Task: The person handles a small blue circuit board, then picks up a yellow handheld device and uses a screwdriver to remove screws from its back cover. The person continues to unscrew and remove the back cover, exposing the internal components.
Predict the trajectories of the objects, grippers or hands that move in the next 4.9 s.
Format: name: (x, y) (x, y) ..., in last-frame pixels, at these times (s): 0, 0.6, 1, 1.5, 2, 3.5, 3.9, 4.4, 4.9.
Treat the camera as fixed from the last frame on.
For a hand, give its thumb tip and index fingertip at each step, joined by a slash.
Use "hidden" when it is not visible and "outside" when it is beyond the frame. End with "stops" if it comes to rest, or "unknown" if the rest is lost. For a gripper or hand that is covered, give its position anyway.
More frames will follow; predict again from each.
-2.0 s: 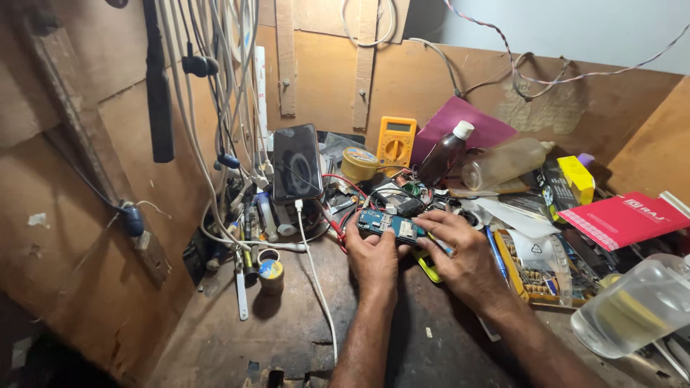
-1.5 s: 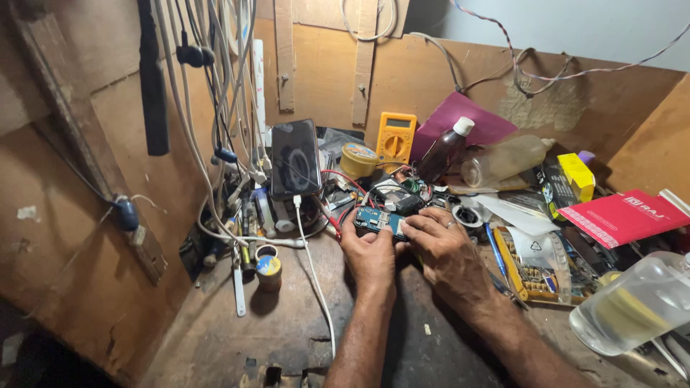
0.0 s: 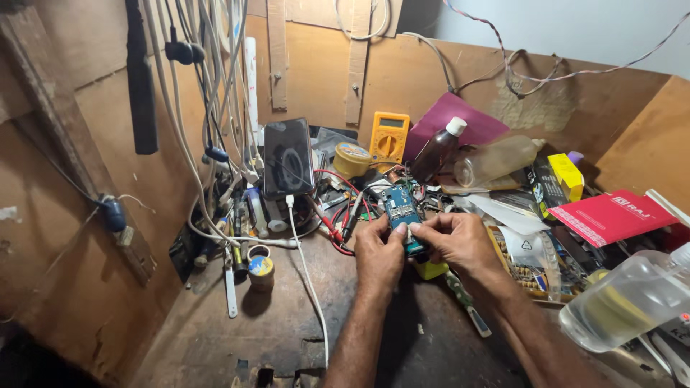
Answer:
small blue circuit board: (403, 218) (408, 220) (406, 222) (402, 220) (377, 217) hidden hidden hidden hidden
yellow phone housing: (431, 269) (431, 269) (431, 269) (431, 269) (421, 249) (398, 223) stops
left hand: (403, 224)/(406, 216) (401, 225)/(404, 216) (385, 215)/(402, 235) (403, 225)/(403, 215) (377, 221)/(363, 212) (366, 210)/(386, 220) (393, 221)/(383, 210) (389, 215)/(386, 204) (387, 220)/(383, 197)
right hand: (414, 228)/(415, 239) (418, 229)/(416, 236) (415, 229)/(413, 237) (421, 226)/(417, 229) (412, 270)/(432, 253) (394, 247)/(410, 227) (398, 250)/(411, 228) (402, 243)/(420, 191) (396, 235)/(407, 202)

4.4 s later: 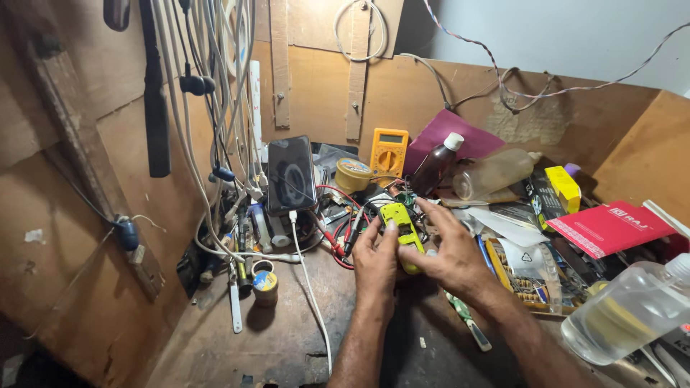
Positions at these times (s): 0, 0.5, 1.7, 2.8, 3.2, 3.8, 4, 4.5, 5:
left hand: (391, 224)/(388, 213) (388, 230)/(385, 206) (384, 229)/(385, 213) (369, 227)/(393, 224) (384, 231)/(400, 232) (388, 238)/(381, 213) (387, 238)/(381, 214) (389, 238)/(384, 213) (390, 229)/(385, 215)
right hand: (403, 252)/(420, 200) (398, 244)/(408, 212) (397, 247)/(405, 216) (402, 252)/(410, 224) (407, 252)/(411, 226) (399, 252)/(406, 223) (395, 256)/(399, 224) (392, 256)/(394, 227) (396, 262)/(393, 230)

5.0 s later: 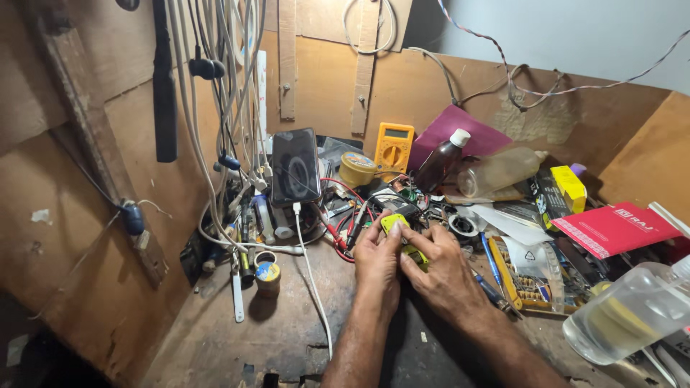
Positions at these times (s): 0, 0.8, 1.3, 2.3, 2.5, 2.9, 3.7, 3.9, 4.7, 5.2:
yellow phone housing: (404, 237) (415, 247) (415, 223) (447, 243) (448, 248) (442, 251) (440, 244) (438, 245) (426, 226) (421, 233)
left hand: (395, 226)/(390, 212) (405, 227)/(401, 224) (403, 225)/(405, 209) (423, 244)/(430, 234) (422, 244)/(431, 237) (431, 249)/(430, 247) (428, 241)/(431, 229) (419, 239)/(425, 228) (415, 234)/(418, 212) (413, 231)/(416, 222)
right hand: (401, 258)/(399, 227) (410, 220)/(412, 219) (421, 218)/(418, 204) (461, 248)/(462, 238) (447, 256)/(446, 243) (436, 251)/(437, 245) (438, 247)/(438, 241) (433, 245)/(435, 241) (434, 230)/(432, 211) (425, 233)/(426, 226)

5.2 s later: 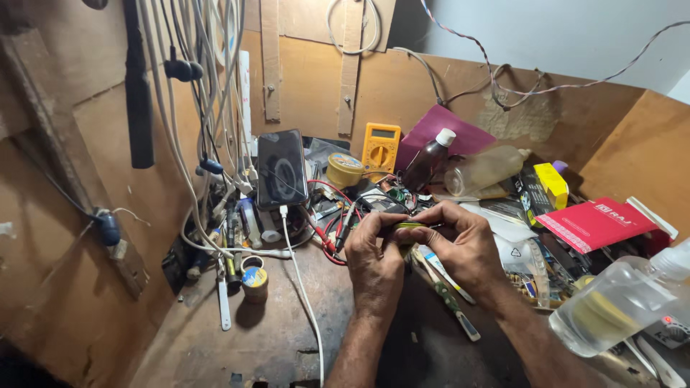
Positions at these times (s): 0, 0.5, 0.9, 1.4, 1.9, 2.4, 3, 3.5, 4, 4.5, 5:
yellow phone housing: (408, 232) (427, 224) (434, 246) (422, 250) (430, 246) (419, 247) (425, 238) (414, 240) (391, 228) (385, 247) (390, 247)
green and white toothbrush: (447, 297) (447, 297) (447, 297) (447, 297) (447, 297) (447, 297) (447, 297) (447, 297) (447, 297) (447, 285) (444, 248)
left hand: (399, 231)/(402, 221) (407, 238)/(404, 219) (411, 249)/(415, 238) (421, 249)/(417, 244) (405, 246)/(415, 230) (400, 253)/(418, 234) (404, 235)/(404, 220) (391, 231)/(391, 222) (380, 224)/(371, 217) (361, 222)/(370, 216) (375, 228)/(375, 201)
right hand: (411, 232)/(413, 225) (447, 224)/(444, 217) (432, 252)/(432, 242) (430, 251)/(429, 244) (430, 249)/(432, 237) (428, 248)/(422, 243) (440, 243)/(441, 227) (430, 251)/(427, 232) (450, 244)/(451, 228) (431, 287)/(439, 272) (438, 253)/(447, 237)

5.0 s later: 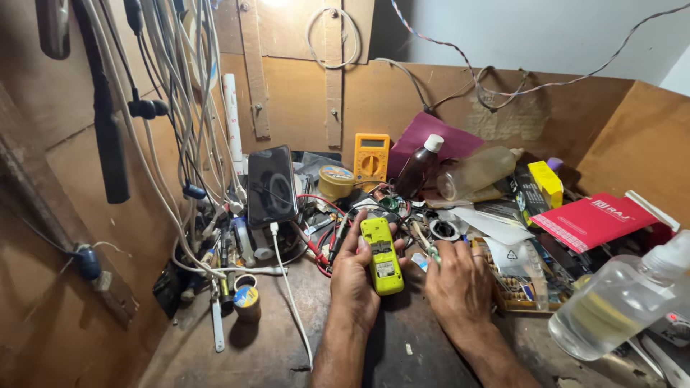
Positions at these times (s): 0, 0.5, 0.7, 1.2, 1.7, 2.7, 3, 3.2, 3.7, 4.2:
yellow phone housing: (382, 255) (362, 253) (346, 246) (371, 257) (380, 264) (390, 280) stops
left hand: (365, 237)/(364, 210) (337, 232)/(349, 216) (323, 230)/(336, 223) (380, 236)/(355, 224) (373, 242)/(364, 233) (394, 250)/(394, 243) (396, 251)/(399, 244) stops
right hand: (430, 258)/(438, 242) (403, 262)/(406, 248) (382, 283)/(378, 261) (433, 242)/(436, 241) (428, 283)/(433, 278) (430, 294)/(431, 286) (422, 301)/(426, 291) (424, 261)/(427, 259) (392, 239)/(395, 238) (391, 239)/(394, 241)

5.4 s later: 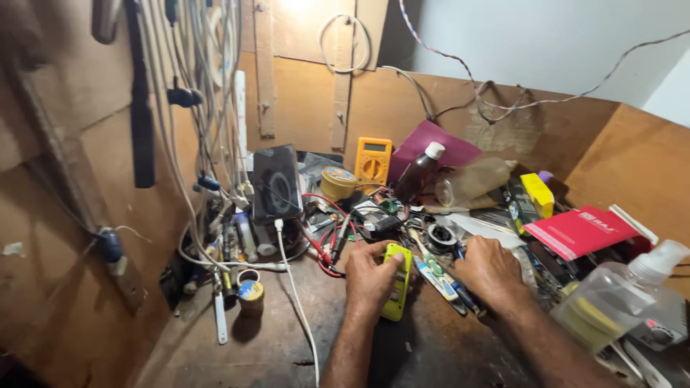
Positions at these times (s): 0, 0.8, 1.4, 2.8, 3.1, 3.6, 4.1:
blue screwdriver: (460, 252) (445, 217) (416, 230) (416, 225) (417, 225) (423, 230) (419, 234)
right hand: (463, 260)/(471, 258) (444, 219)/(450, 205) (414, 230)/(420, 200) (395, 227)/(411, 215) (405, 229)/(411, 214) (414, 224)/(427, 217) (406, 229)/(423, 223)

